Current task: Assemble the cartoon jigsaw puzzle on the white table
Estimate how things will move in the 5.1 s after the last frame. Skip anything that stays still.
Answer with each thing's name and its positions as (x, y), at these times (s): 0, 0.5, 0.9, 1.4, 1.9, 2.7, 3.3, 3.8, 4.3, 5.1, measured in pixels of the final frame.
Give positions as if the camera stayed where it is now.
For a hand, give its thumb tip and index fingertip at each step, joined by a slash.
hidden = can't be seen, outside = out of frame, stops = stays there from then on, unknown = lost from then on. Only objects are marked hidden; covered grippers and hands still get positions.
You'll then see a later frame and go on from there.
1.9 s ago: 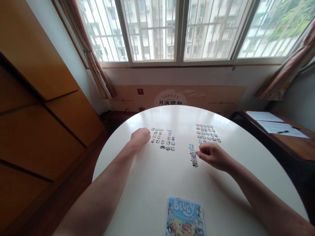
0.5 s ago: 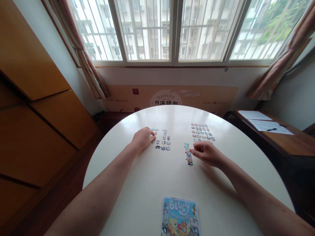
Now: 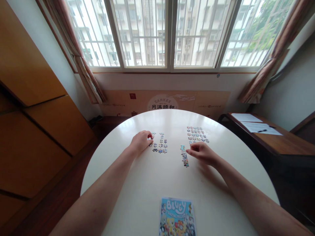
small cartoon jigsaw piece: (152, 138) (168, 141) (189, 165) (191, 169) (190, 171) (186, 166) stops
left hand: (151, 141)/(152, 139) (168, 140)/(170, 141) (189, 165)/(192, 167) (189, 166)/(190, 166) (188, 172)/(189, 173) (184, 166)/(184, 167) (183, 164)/(182, 168) (183, 164)/(181, 169) (185, 161)/(182, 165) (185, 162)/(185, 164)
right hand: (186, 151)/(199, 153) (189, 152)/(197, 154) (191, 159)/(187, 157) (192, 159)/(186, 158) (191, 160)/(185, 158) (190, 161)/(185, 160) (188, 165)/(186, 162) (189, 163)/(188, 162) (192, 154)/(189, 154) (191, 167)/(190, 163)

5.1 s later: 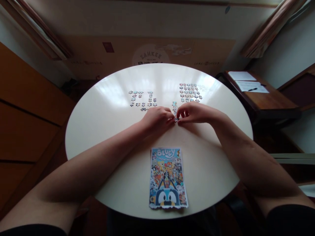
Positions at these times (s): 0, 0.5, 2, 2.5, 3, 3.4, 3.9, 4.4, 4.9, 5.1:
left hand: (173, 120)/(173, 122) (151, 91)/(148, 98) (124, 104)/(126, 106) (126, 100)/(125, 104) (136, 103)/(140, 104) (134, 101)/(138, 102) (128, 97)/(133, 98) (112, 90)/(122, 90) (112, 91)/(119, 92) (112, 93)/(119, 93)
right hand: (179, 123)/(178, 120) (176, 109)/(184, 115) (185, 95)/(185, 111) (185, 96)/(186, 112) (185, 99)/(186, 113) (184, 100)/(186, 114) (183, 100)/(185, 115) stops

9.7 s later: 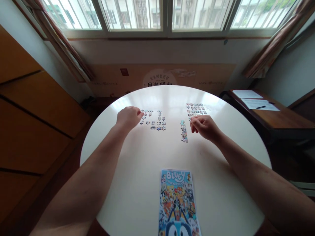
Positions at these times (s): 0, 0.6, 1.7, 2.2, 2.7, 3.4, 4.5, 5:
small cartoon jigsaw piece: (145, 115) (145, 115) (145, 115) (145, 115) (145, 115) hidden (135, 117) (137, 115)
left hand: (143, 114)/(141, 117) (150, 120)/(151, 123) (156, 115)/(158, 114) (126, 104)/(134, 104) (125, 108)/(132, 106) (135, 118)/(137, 117) (135, 118)/(134, 118) (137, 116)/(136, 116)
right hand: (192, 119)/(194, 133) (191, 120)/(194, 134) (189, 120)/(193, 134) (189, 120)/(192, 135) (188, 121)/(192, 136) (188, 121)/(192, 136) (186, 140)/(183, 135) (187, 130)/(183, 128)

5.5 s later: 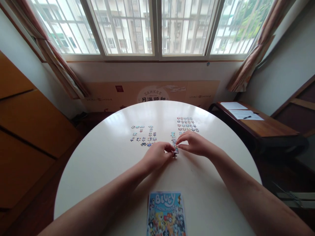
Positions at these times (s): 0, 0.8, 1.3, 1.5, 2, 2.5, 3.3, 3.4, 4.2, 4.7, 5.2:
small cartoon jigsaw piece: (175, 155) (178, 154) (177, 155) (177, 157) (174, 164) (173, 161) (177, 154) stops
left hand: (172, 155)/(177, 153) (175, 156)/(177, 155) (176, 156)/(177, 156) (175, 159)/(177, 159) (171, 162)/(174, 165) (169, 161)/(173, 161) (174, 156)/(176, 156) stops
right hand: (179, 146)/(176, 148) (180, 151)/(175, 154) (180, 151)/(175, 154) (180, 150)/(175, 153) (181, 151)/(175, 153) (181, 151)/(175, 153) (179, 152)/(175, 154) (179, 152)/(175, 155) (178, 153)/(175, 153) (177, 151)/(176, 153) (178, 149)/(176, 151)

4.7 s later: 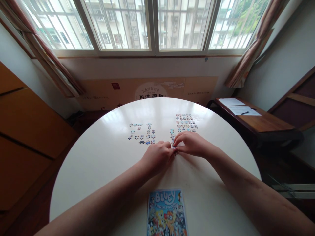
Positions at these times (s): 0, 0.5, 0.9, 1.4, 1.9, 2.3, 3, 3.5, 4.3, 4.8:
left hand: (174, 153)/(174, 153) (172, 153)/(175, 153) (170, 153)/(173, 152) (173, 152)/(175, 152) (173, 150)/(174, 151) (169, 142)/(164, 148) (119, 119)/(114, 128) (124, 123)/(120, 132) (125, 132)/(122, 135) (130, 137)/(128, 140)
right hand: (177, 149)/(175, 151) (177, 147)/(175, 148) (181, 146)/(178, 147) (183, 153)/(183, 154) (179, 143)/(188, 147) (178, 147)/(188, 148) (177, 150)/(184, 149) (175, 146)/(185, 148) (175, 147)/(187, 151) (175, 145)/(187, 149)

